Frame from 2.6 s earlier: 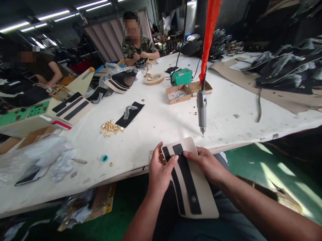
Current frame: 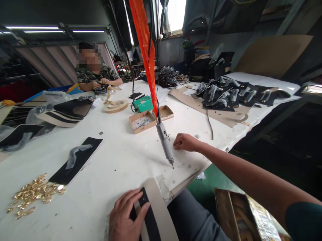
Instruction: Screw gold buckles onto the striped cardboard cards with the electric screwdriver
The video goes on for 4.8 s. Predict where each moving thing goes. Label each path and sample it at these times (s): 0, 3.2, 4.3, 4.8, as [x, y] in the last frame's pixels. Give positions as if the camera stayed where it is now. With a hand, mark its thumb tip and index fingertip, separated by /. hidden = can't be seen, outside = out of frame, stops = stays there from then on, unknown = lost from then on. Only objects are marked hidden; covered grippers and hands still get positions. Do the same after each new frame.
right hand: [176, 148]/[174, 147] [170, 132]/[172, 129] [169, 138]/[171, 138] [170, 137]/[171, 137]

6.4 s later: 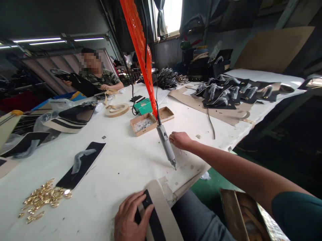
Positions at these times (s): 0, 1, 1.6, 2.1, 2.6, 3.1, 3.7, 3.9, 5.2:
striped beige and black card with wrapped handle: [159, 218] [163, 238] outside outside outside outside outside outside outside
gray electric screwdriver: [166, 145] [166, 145] [166, 145] [166, 145] [166, 145] [167, 148] [134, 188] [133, 189] [119, 202]
left hand: [149, 204]/[145, 196] [148, 209]/[146, 201] [153, 212]/[148, 205] [153, 212]/[148, 204] [153, 213]/[148, 204] [154, 212]/[148, 206] [155, 211]/[147, 206] [155, 213]/[147, 206] [152, 210]/[149, 207]
right hand: [171, 139]/[172, 142] [181, 138]/[182, 140] [161, 199]/[164, 200] [148, 209]/[151, 213] [145, 206]/[150, 209] [163, 159]/[172, 143] [124, 205]/[138, 203] [123, 207]/[137, 205] [122, 219]/[135, 208]

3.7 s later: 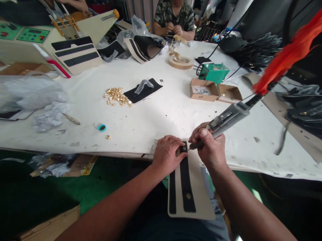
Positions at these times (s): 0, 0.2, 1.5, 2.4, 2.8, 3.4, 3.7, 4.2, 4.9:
striped beige and black card with wrapped handle: [188, 182] [188, 183] [188, 183] [188, 182] [188, 178] [187, 187] [170, 172] [182, 183] [184, 195]
gray electric screwdriver: [221, 124] [215, 125] [211, 126] [213, 124] [235, 127] [237, 125] stops
left hand: [187, 154]/[185, 146] [186, 155]/[185, 147] [187, 152]/[185, 148] [186, 153]/[186, 147] [185, 154]/[185, 147] [188, 159]/[183, 144] [170, 159]/[171, 157] [175, 164]/[178, 154] [179, 167]/[183, 163]
right hand: [199, 130]/[201, 138] [192, 131]/[196, 139] [185, 138]/[190, 140] [199, 131]/[193, 137] [227, 128]/[223, 130] [191, 179]/[186, 164] [164, 209]/[158, 200] [185, 167]/[186, 163] [187, 170]/[181, 168]

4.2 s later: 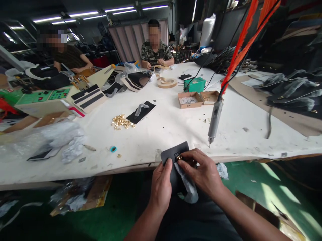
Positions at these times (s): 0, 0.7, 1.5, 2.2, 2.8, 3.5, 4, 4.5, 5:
striped beige and black card with wrapped handle: [180, 174] [182, 182] [185, 180] [177, 160] [174, 161] [171, 157] [204, 171] hidden hidden
left hand: [171, 159]/[174, 154] [173, 161]/[179, 160] [172, 154]/[175, 151] [171, 156]/[175, 159] [171, 158]/[174, 165] [168, 155]/[172, 160] [185, 163]/[182, 164] unknown
right hand: [180, 161]/[181, 159] [181, 162]/[176, 162] [191, 155]/[189, 153] [193, 168]/[192, 162] [185, 180]/[179, 173] [182, 179]/[182, 169] [218, 167]/[211, 173] [297, 108]/[288, 110] [155, 122]/[156, 126]

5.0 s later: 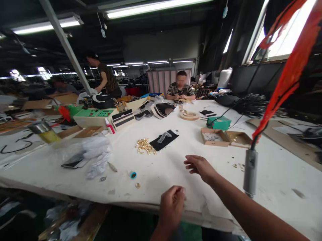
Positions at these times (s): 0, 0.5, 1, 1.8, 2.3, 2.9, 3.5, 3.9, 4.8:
striped beige and black card with wrapped handle: [164, 140] [163, 140] [179, 166] outside outside [172, 229] [195, 227] [201, 232] outside
gold buckle: [138, 185] [138, 185] [138, 185] [140, 190] [150, 200] [172, 219] [201, 214] hidden hidden
right hand: [186, 156]/[186, 159] [171, 135]/[171, 136] [181, 148]/[179, 149] [140, 190]/[141, 190] [148, 190]/[148, 191] [176, 222]/[174, 228] [204, 217]/[204, 223] outside/[205, 225] [222, 205]/[219, 212]

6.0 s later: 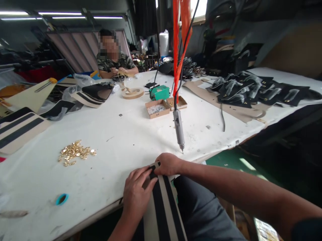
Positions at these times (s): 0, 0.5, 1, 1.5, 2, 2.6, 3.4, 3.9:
striped beige and black card with wrapped handle: [162, 208] [160, 192] [159, 190] [163, 217] [163, 218] [163, 216] [164, 221] [163, 220]
left hand: [153, 177]/[153, 170] [154, 176]/[151, 170] [153, 176]/[151, 170] [156, 181]/[154, 174] stops
right hand: [157, 170]/[158, 173] [190, 141]/[188, 145] [182, 124]/[182, 125] [183, 125]/[185, 128] [184, 126]/[185, 128] [160, 180]/[165, 182] [153, 179]/[156, 179] [152, 177]/[155, 178]

